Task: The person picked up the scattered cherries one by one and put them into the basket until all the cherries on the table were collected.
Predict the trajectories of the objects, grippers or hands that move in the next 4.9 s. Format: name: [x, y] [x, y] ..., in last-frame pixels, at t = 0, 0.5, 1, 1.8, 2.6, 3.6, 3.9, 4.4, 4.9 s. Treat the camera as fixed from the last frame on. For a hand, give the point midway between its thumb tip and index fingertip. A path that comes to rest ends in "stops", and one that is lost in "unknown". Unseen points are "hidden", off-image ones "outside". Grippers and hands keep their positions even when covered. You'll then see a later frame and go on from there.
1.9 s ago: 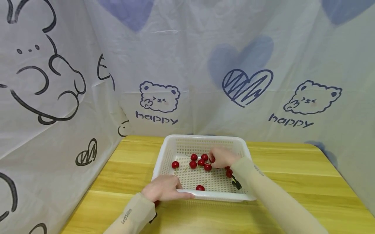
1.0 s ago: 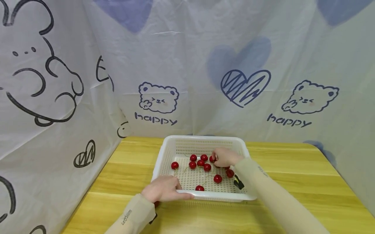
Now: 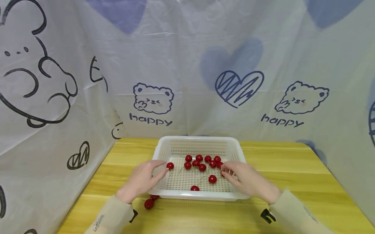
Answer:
white plastic basket: [199, 169] [199, 169] [208, 169] [222, 167] [215, 165] stops
left hand: [168, 164] [152, 165] [162, 166] [156, 192] [155, 204] [153, 205] [149, 206] stops
right hand: [218, 170] [215, 188] [226, 190] [242, 189] [235, 187] stops

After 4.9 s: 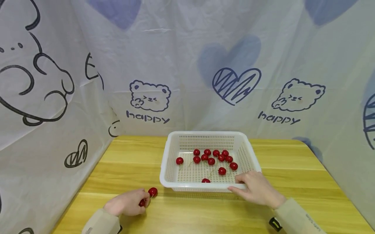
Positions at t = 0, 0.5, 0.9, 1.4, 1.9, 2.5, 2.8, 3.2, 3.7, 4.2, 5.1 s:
red cherry: [142, 203] [141, 202] [141, 200] [139, 196] [140, 180] [170, 153] [185, 146] [198, 140] [196, 143] [192, 150] [192, 157]
left hand: [145, 204] [146, 203] [145, 202] [145, 197] [146, 180] [175, 154] [190, 146] [201, 139] [199, 142] [194, 147] [187, 137]

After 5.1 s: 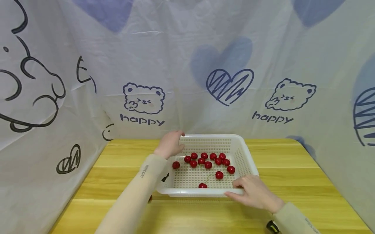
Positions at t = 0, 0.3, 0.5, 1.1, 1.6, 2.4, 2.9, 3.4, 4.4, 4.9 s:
red cherry: [150, 198] [150, 198] [150, 198] [150, 198] [150, 198] [147, 197] [142, 198] [141, 198] [136, 194] [135, 185]
left hand: [183, 139] [175, 138] [167, 139] [148, 162] [147, 185] [151, 195] [148, 198] [146, 198] [139, 195] [138, 185]

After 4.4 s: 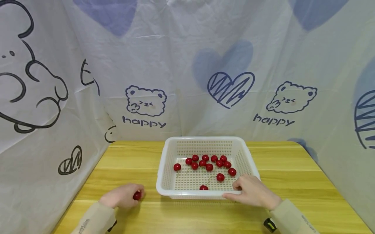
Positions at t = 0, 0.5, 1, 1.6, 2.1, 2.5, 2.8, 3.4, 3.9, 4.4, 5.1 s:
white plastic basket: [207, 168] [208, 168] [205, 169] [202, 170] [199, 171] [196, 173] [195, 174] [195, 177] stops
red cherry: [137, 196] [136, 186] [136, 170] [148, 155] [166, 154] [181, 157] [188, 161] [195, 172] [195, 184] stops
left hand: [141, 197] [140, 186] [142, 170] [153, 157] [170, 155] [184, 158] [190, 163] [195, 174] [198, 178] unknown
right hand: [230, 190] [230, 191] [228, 192] [225, 194] [221, 195] [218, 199] [217, 200] [219, 204] stops

